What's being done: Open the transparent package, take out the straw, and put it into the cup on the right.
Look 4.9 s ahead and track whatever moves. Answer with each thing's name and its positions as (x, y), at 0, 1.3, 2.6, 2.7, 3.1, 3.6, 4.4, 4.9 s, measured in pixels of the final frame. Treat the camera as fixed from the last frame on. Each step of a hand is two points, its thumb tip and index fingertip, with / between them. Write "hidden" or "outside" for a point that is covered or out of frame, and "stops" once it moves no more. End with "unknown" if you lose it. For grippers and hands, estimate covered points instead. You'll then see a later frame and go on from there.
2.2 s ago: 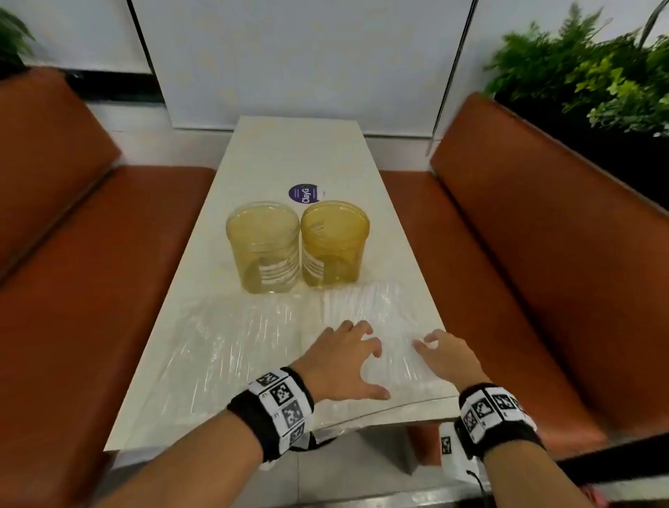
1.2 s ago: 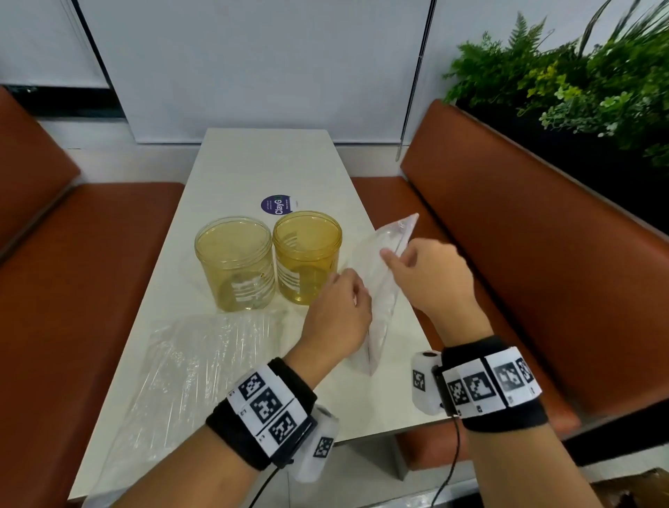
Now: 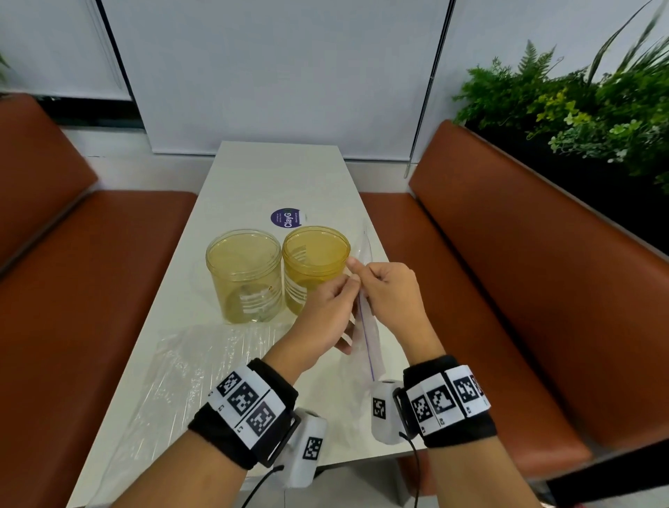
transparent zip bag: (364, 335) (356, 324) (323, 336) (321, 343) (323, 349) (311, 357) (303, 347) (300, 348)
bunch of wrapped straws: hidden hidden hidden (308, 315) (287, 265) (268, 265) (334, 112) (308, 244)
left hand: (354, 276)/(369, 296) (305, 288)/(321, 282) (297, 285)/(297, 270) (324, 295)/(307, 274) (317, 281)/(309, 276) (300, 280)/(299, 267) (274, 313)/(264, 311) (273, 312)/(262, 300)
right hand: (347, 258)/(372, 297) (406, 268)/(402, 272) (300, 302)/(304, 298) (300, 276)/(305, 278) (253, 233)/(263, 215) (240, 268)/(276, 268) (327, 55)/(338, 97) (286, 236)/(310, 227)

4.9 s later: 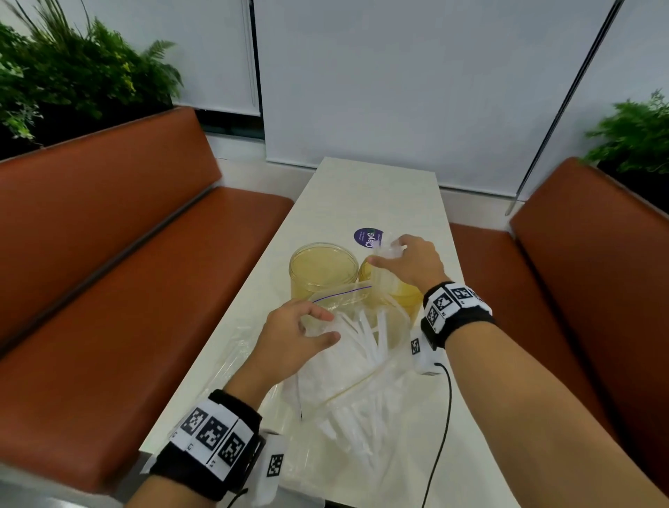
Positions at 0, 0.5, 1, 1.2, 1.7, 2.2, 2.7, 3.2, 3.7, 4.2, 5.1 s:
transparent zip bag: (358, 377) (353, 379) (348, 386) (343, 379) (336, 387) (329, 389) (338, 380) (335, 375) (348, 378) (341, 388) (328, 393)
bunch of wrapped straws: (387, 270) (375, 270) (366, 262) (366, 262) (366, 262) (366, 262) (366, 262) (366, 262) hidden hidden hidden
bunch of wrapped straws: hidden hidden hidden hidden (320, 285) (318, 271) (426, 125) (399, 252) hidden hidden hidden
left hand: (339, 332)/(331, 317) (319, 318)/(327, 304) (298, 313)/(323, 291) (331, 300)/(327, 292) (347, 307)/(341, 299) (351, 323)/(336, 309) (337, 326)/(326, 309) (331, 315)/(326, 306) (309, 316)/(323, 300) (301, 310)/(320, 293) (335, 337)/(321, 300)
right hand: (366, 259)/(392, 254) (356, 239)/(369, 234) (315, 348)/(319, 328) (328, 315)/(330, 307) (289, 261)/(303, 234) (296, 254)/(313, 264) (413, 88)/(418, 102) (376, 247)/(403, 239) (381, 227)/(394, 228) (315, 370)/(314, 324) (314, 280)/(318, 287)

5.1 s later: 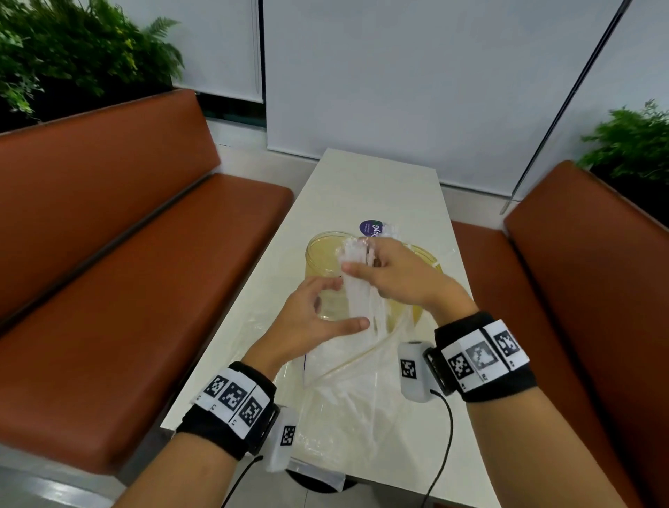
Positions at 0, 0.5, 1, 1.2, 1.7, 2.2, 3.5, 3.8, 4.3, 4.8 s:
transparent zip bag: (355, 372) (354, 372) (362, 364) (361, 362) (362, 361) (362, 360) (354, 368) (354, 374) (359, 370) (363, 360)
bunch of wrapped straws: (361, 293) (343, 262) (452, 142) (459, 163) (415, 244) hidden hidden hidden hidden hidden
bunch of wrapped straws: hidden hidden hidden hidden hidden hidden (349, 324) (349, 286) (350, 245) (437, 195)
left hand: (364, 320)/(346, 284) (359, 289)/(355, 269) (354, 318)/(342, 294) (314, 315)/(332, 302) (313, 306)/(332, 298) (306, 321)/(333, 295) (320, 285)/(329, 280) (367, 326)/(343, 288) (359, 303)/(346, 297) (339, 307)/(335, 295)
right hand: (345, 264)/(348, 271) (307, 262)/(339, 239) (434, 115)/(420, 146) (440, 143)/(438, 164) (399, 231)/(424, 198) (388, 214)/(399, 187) (340, 326)/(340, 324) (340, 254)/(338, 258) (334, 231)/(337, 245) (423, 183)/(426, 194)

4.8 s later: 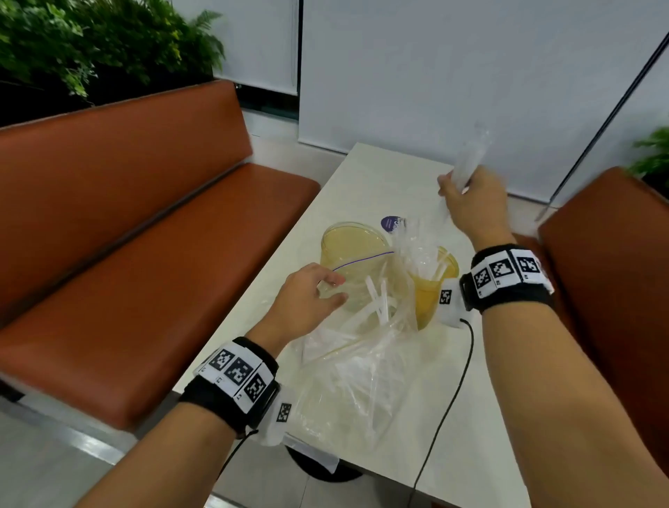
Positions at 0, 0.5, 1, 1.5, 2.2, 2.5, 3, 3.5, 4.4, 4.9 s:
transparent zip bag: (366, 348) (366, 343) (357, 350) (354, 352) (357, 350) (350, 356) (350, 360) (350, 361) (353, 360) (365, 347)
bunch of wrapped straws: hidden hidden hidden hidden (360, 317) (351, 282) (339, 261) (330, 267) (371, 206) (509, 124)
left hand: (347, 293)/(344, 282) (328, 290)/(349, 278) (312, 294)/(345, 266) (309, 289)/(342, 264) (339, 331)/(345, 271) (373, 319)/(350, 274) (365, 290)/(359, 290) (361, 283)/(355, 264) (379, 310)/(356, 282) (361, 299)/(347, 284)
right hand: (443, 175)/(446, 187) (429, 197)/(427, 187) (354, 267)/(358, 275) (326, 341)/(340, 331) (342, 305)/(351, 308) (334, 251)/(337, 265) (311, 233)/(325, 180) (287, 238)/(294, 208) (358, 134)/(358, 143) (522, 59)/(522, 70)

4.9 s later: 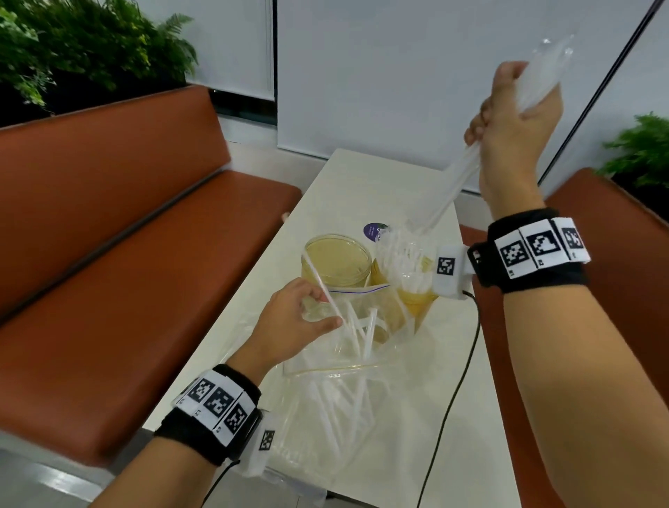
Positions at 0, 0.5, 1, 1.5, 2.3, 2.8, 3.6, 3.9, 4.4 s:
transparent zip bag: (350, 372) (353, 364) (361, 357) (359, 358) (350, 365) stops
bunch of wrapped straws: (489, 136) (426, 237) (418, 247) hidden hidden hidden hidden hidden hidden
bunch of wrapped straws: hidden hidden hidden hidden (351, 312) (323, 344) (422, 158) (460, 178) (427, 232)
left hand: (344, 320)/(329, 304) (345, 304)/(337, 302) (338, 287)/(351, 293) (340, 283)/(334, 300) (308, 304)/(332, 281) (312, 300)/(335, 274) (296, 309)/(327, 288) (292, 311)/(322, 293) (298, 309)/(327, 294)
right hand: (500, 70)/(499, 81) (406, 213)/(413, 218) (396, 226)/(403, 222) (403, 204)/(412, 200) (341, 295)/(333, 308) (310, 368)/(305, 333) (440, 82)/(420, 126) (488, 107)/(473, 128) (429, 209)/(445, 174)

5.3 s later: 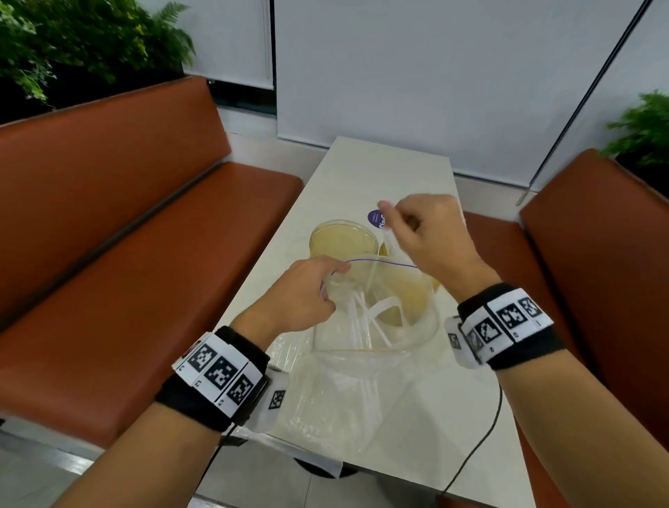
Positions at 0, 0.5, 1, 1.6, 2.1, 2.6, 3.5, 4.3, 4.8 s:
transparent zip bag: (368, 346) (373, 346) (375, 337) (382, 332) (405, 267) (358, 270) (310, 338) (326, 340) (327, 340)
bunch of wrapped straws: (361, 319) (366, 324) (348, 356) (367, 368) (370, 328) (373, 282) (442, 206) hidden hidden
left hand: (324, 303)/(349, 267) (326, 294)/(363, 267) (326, 285)/(363, 265) (355, 268)/(391, 246) (338, 262)/(337, 251) (284, 237)/(298, 250) (258, 275)/(273, 290) (298, 271)/(306, 287) (295, 276)/(303, 289)
right hand: (386, 199)/(399, 228) (357, 311)/(358, 321) (365, 377)/(344, 359) (349, 388)/(355, 381) unknown

